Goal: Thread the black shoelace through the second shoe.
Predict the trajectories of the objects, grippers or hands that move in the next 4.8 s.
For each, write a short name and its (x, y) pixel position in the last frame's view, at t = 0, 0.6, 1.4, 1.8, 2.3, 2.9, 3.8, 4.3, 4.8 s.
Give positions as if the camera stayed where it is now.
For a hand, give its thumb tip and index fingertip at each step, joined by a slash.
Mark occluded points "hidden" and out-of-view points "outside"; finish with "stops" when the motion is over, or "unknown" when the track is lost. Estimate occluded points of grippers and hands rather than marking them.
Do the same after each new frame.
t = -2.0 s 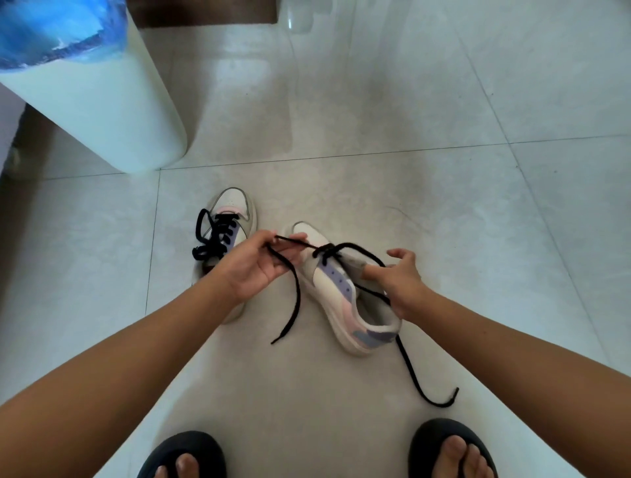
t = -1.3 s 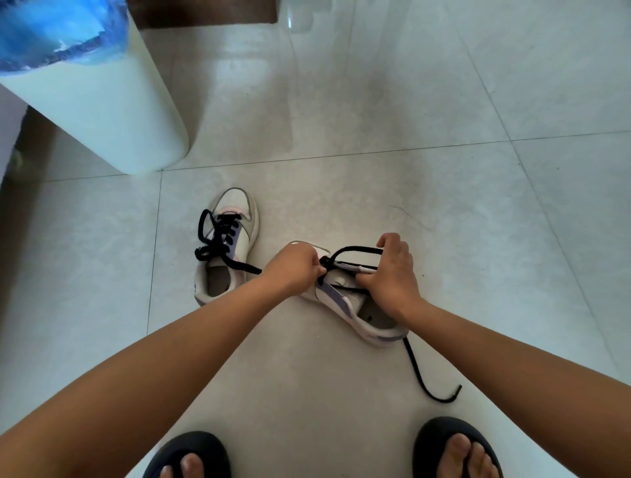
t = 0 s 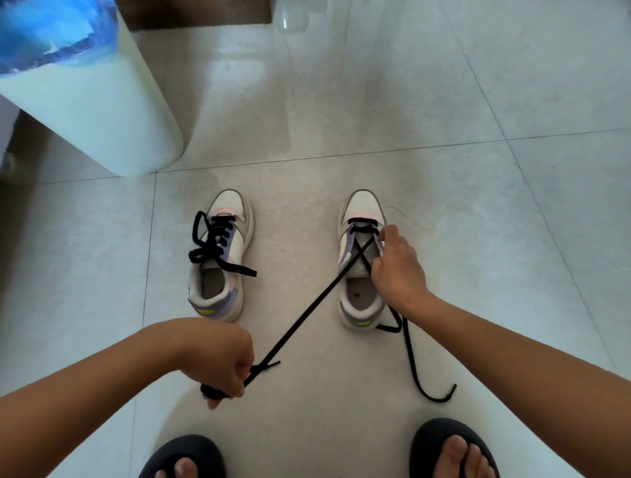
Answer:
white sneaker with purple and pink panels: (361, 260) (338, 299) (336, 297) (337, 299) (337, 299) (346, 297) (354, 291) stops
black shoelace: (359, 252) (341, 284) (335, 283) (335, 281) (336, 285) (334, 273) (345, 256) (344, 250) (346, 264)
left hand: (243, 395)/(228, 397) (335, 291)/(318, 288) (322, 288)/(319, 290) (322, 289)/(320, 287) (336, 300)/(312, 309) (302, 273)/(299, 293) (227, 295)/(218, 324) (197, 296)/(223, 289) (328, 268)/(323, 267)
right hand: (385, 259)/(381, 239) (346, 266)/(345, 265) (337, 271)/(338, 273) (340, 263)/(336, 269) (341, 280)/(354, 268) (360, 284)/(365, 281) (400, 238)/(396, 235) (337, 224)/(331, 218) (354, 277)/(350, 275)

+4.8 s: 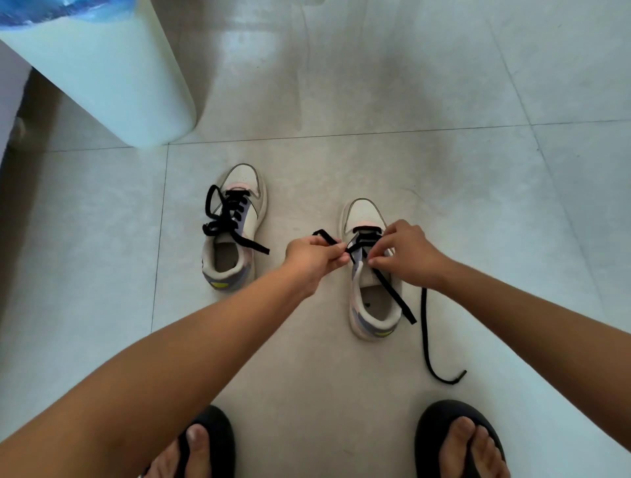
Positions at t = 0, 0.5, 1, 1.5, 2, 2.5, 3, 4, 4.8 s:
black shoelace: (361, 244) (361, 239) (359, 240) (359, 239) (359, 241) (364, 244) (367, 242) (363, 230) (360, 233)
left hand: (344, 247)/(339, 245) (343, 246)/(345, 240) (343, 244)/(344, 239) (342, 241)/(345, 235) (357, 244)/(351, 243) (352, 276)/(339, 277) (361, 266)/(347, 278) (351, 165)/(352, 182) (357, 273)/(343, 269)
right hand: (370, 258)/(365, 256) (363, 252)/(359, 247) (361, 250)/(360, 247) (362, 250)/(361, 246) (361, 249)/(359, 249) (433, 282)/(404, 276) (421, 302)/(421, 289) (366, 253)/(369, 246) (365, 247)/(367, 246)

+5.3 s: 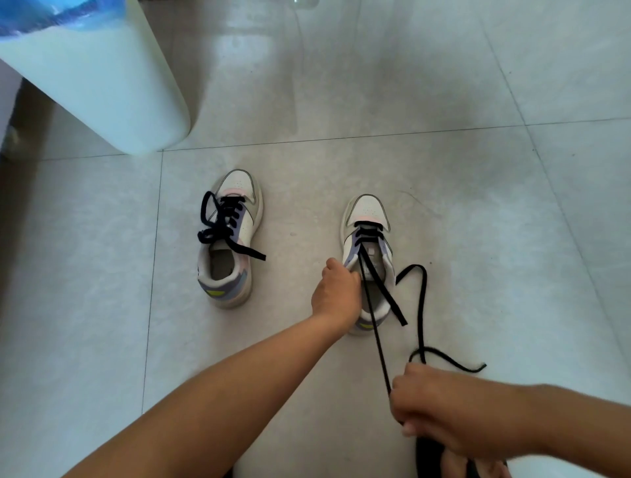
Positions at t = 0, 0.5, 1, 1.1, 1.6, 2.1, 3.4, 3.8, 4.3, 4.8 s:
white sneaker with purple and pink panels: (368, 264) (366, 260) (357, 263) (353, 261) (329, 237) (362, 250) (353, 226) (350, 228) (352, 220) (349, 221)
black shoelace: (364, 251) (364, 248) (365, 240) (362, 238) (344, 206) (572, 112) (361, 214) (364, 206) (359, 205) (354, 209)
left hand: (347, 267)/(338, 270) (352, 271)/(336, 247) (339, 265)/(326, 259) (332, 258)/(318, 254) (306, 238)/(289, 235) (580, 68)/(550, 121) (333, 216)/(330, 224) (340, 237)/(344, 240) (333, 216)/(345, 220) (339, 229)/(336, 226)
right hand: (396, 415)/(406, 418) (375, 261)/(379, 257) (392, 241)/(390, 248) (408, 246)/(409, 252) (550, 173)/(527, 168) (558, 109)/(536, 96) (394, 239)/(400, 235) (354, 216)/(368, 212) (343, 215)/(352, 219) (346, 246)/(343, 210)

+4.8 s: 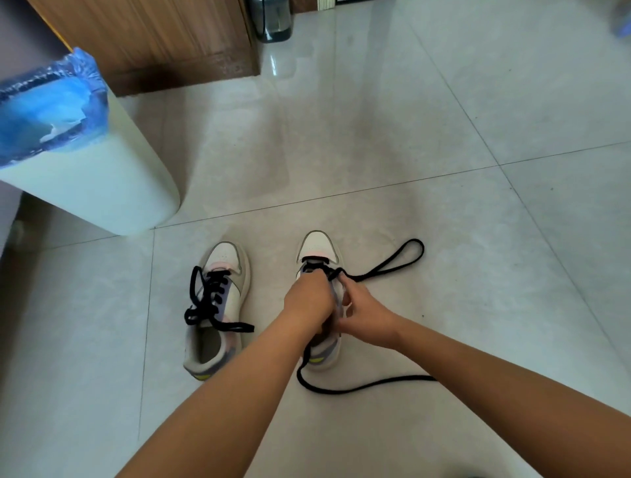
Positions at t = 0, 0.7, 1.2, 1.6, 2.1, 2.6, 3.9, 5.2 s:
white sneaker with purple and pink panels: (321, 300) (342, 298) (347, 297) (349, 294) (350, 295) (347, 296) (354, 302) (350, 306)
black shoelace: (335, 273) (345, 287) (360, 269) (362, 270) (362, 270) (356, 268) (350, 292) (342, 289)
left hand: (322, 293)/(321, 289) (251, 410)/(253, 384) (344, 286)/(338, 282) (331, 286)/(336, 274) (336, 285)/(335, 278) (346, 278)/(341, 285) (294, 318)/(285, 319) (327, 291)/(320, 311)
right hand: (329, 314)/(325, 275) (356, 289)/(369, 284) (372, 265)/(372, 271) (397, 248)/(398, 253) (391, 258)/(389, 261) (349, 309)/(366, 298) (372, 288)/(372, 282) (361, 310)/(368, 302)

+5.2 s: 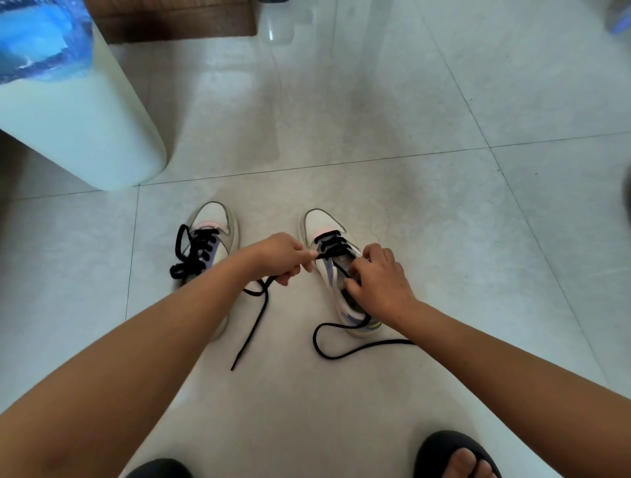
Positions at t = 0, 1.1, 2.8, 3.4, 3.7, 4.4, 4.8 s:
white sneaker with purple and pink panels: (338, 270) (359, 274) hidden hidden outside hidden hidden
black shoelace: (332, 251) (352, 240) (366, 240) (361, 238) outside hidden hidden
left hand: (317, 252)/(310, 271) (346, 227)/(337, 249) unknown
right hand: (350, 273)/(357, 266) (324, 206)/(309, 181) (355, 225)/(350, 232) (354, 216)/(346, 219) outside unknown

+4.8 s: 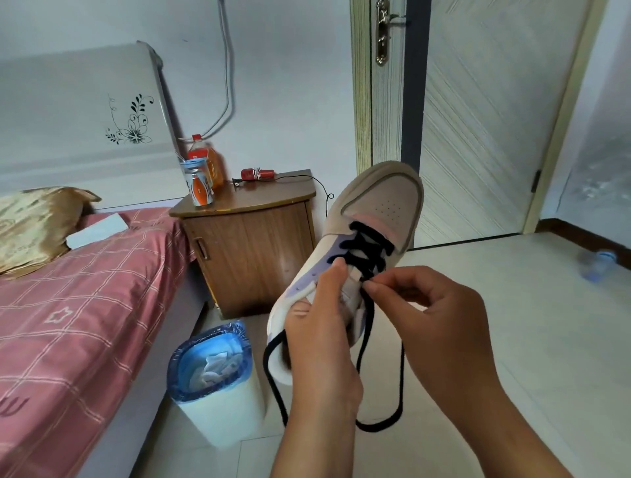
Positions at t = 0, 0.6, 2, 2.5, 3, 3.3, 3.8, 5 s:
white sneaker with purple and pink panels: (350, 264) (389, 265) (476, 274) (505, 386) (472, 411) (474, 416) (476, 448) (443, 390)
black shoelace: (364, 258) (406, 262) (522, 251) (501, 327) (445, 377) (453, 376) (484, 366) (451, 365)
left hand: (345, 263)/(359, 257) (379, 257)/(387, 258) (473, 255)/(493, 228) (448, 298)/(445, 316) (430, 320)/(425, 334) (436, 327)/(428, 342) (442, 345)/(429, 353) (417, 352)/(433, 368)
right hand: (369, 283)/(370, 285) (397, 271)/(404, 257) (513, 271)/(485, 228) (539, 144)/(546, 150) (440, 368)/(445, 348) (458, 353)/(450, 339) (562, 233)/(578, 233) (458, 362)/(461, 344)

